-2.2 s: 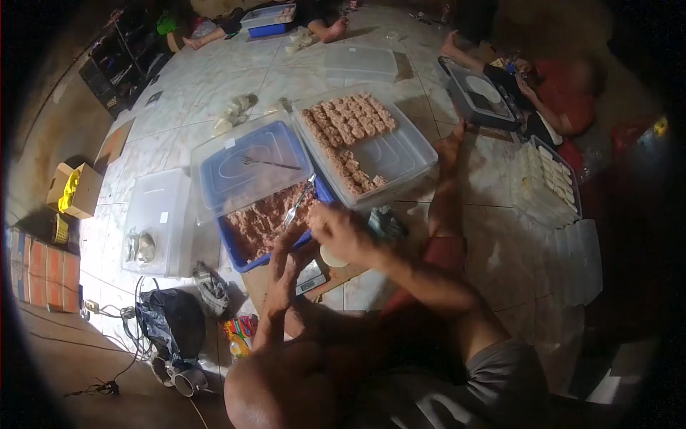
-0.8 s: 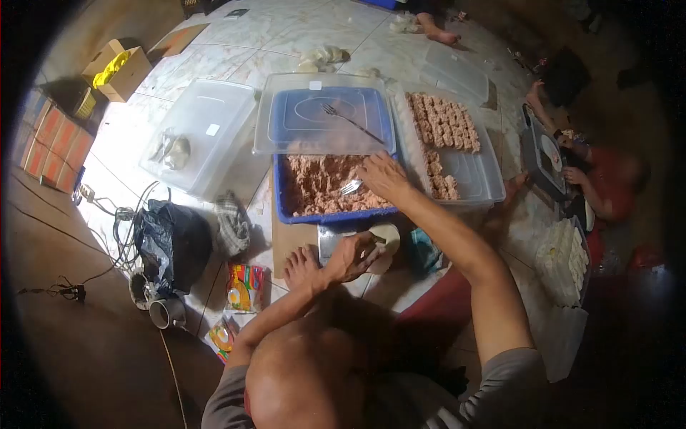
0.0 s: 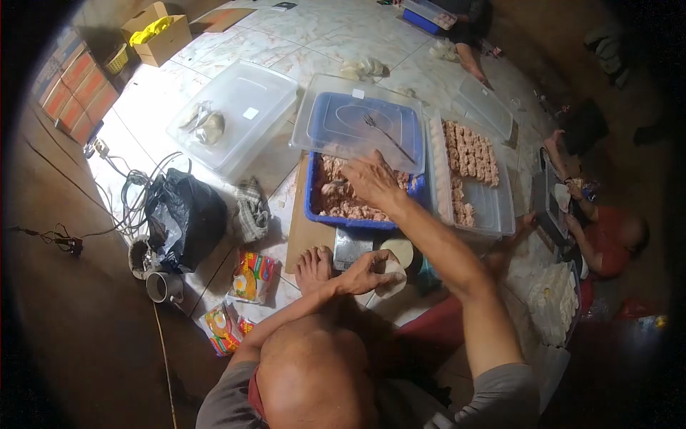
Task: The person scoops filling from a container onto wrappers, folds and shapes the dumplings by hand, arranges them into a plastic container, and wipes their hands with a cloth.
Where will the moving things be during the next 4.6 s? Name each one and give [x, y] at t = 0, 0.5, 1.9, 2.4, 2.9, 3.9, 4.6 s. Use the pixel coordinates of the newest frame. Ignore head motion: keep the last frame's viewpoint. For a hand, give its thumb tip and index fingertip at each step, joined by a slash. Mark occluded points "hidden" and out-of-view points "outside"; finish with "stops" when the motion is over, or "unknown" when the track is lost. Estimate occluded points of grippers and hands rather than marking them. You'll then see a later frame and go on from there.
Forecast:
metal fork: [336, 187] hidden [358, 202] [351, 202] [377, 221] [370, 226] [340, 223]
dumpling wrapper with filling: [390, 279] [386, 277] [268, 226] [286, 234] [345, 214] [298, 217] [312, 238]
left hand: [401, 276]/[398, 272] [396, 275]/[397, 268] [238, 209]/[270, 206] [253, 214]/[290, 213] [305, 186]/[340, 185] [256, 202]/[295, 193] [270, 216]/[316, 216]
right hand: [356, 192]/[346, 185] [366, 190]/[358, 189] [379, 197]/[374, 195] [361, 203]/[358, 203] [399, 243]/[391, 226] [397, 237]/[392, 232] [366, 227]/[359, 219]

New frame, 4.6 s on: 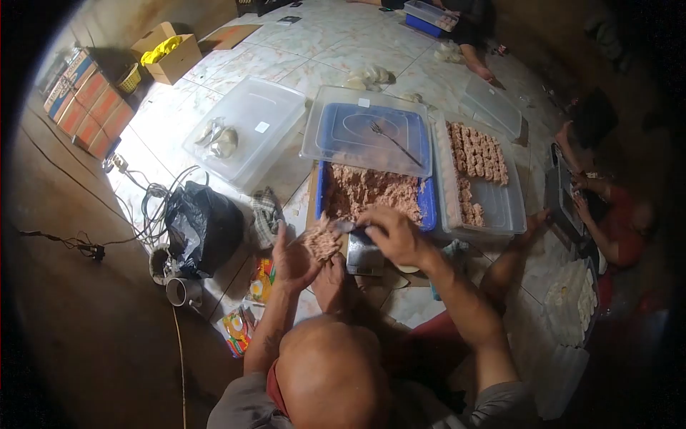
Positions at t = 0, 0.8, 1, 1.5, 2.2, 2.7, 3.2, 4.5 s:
metal fork: [346, 226] [391, 245] [409, 223] [406, 232] [389, 258] hidden hidden [403, 255]
dumpling wrapper with filling: [320, 241] [395, 245] [395, 247] [375, 215] [378, 232] [395, 236] [392, 243] [382, 227]
left hand: [281, 222]/[325, 221] [373, 216]/[396, 224] [399, 255]/[402, 242] [405, 232]/[392, 199] [393, 238]/[386, 219] [414, 260]/[403, 231] [410, 265]/[400, 240] [402, 254]/[391, 217]
right hand: [371, 229]/[365, 222] [402, 257]/[402, 252] [417, 254]/[410, 244] [409, 255]/[402, 245] [401, 265]/[393, 256] [396, 267]/[391, 267] [398, 271]/[395, 268] [422, 268]/[422, 257]

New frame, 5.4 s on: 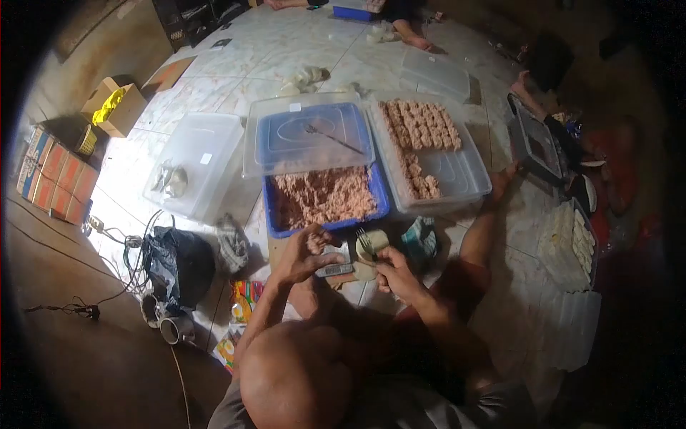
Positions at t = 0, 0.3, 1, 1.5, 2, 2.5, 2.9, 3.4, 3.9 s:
metal fork: [367, 245] [354, 243] [358, 236] [350, 243] [345, 237] [349, 196] stops
dumpling wrapper with filling: [317, 242] [335, 244] [328, 238] [334, 239] [329, 235] [356, 211] [428, 156] [443, 149] hidden
left hand: [343, 262]/[330, 243] [342, 251]/[336, 232] [341, 250]/[332, 230] [348, 244]/[340, 230] [350, 245]/[336, 224] [341, 240]/[348, 215] [366, 258]/[365, 253] [359, 257]/[358, 251] [295, 209]/[358, 209]
right hand: [373, 265]/[373, 260] [381, 257]/[378, 252] [383, 249]/[382, 246] [364, 253]/[365, 250] [365, 246]/[364, 244] [356, 221]/[360, 206] [428, 153]/[429, 152] [444, 146]/[447, 149] [420, 251]/[425, 235]

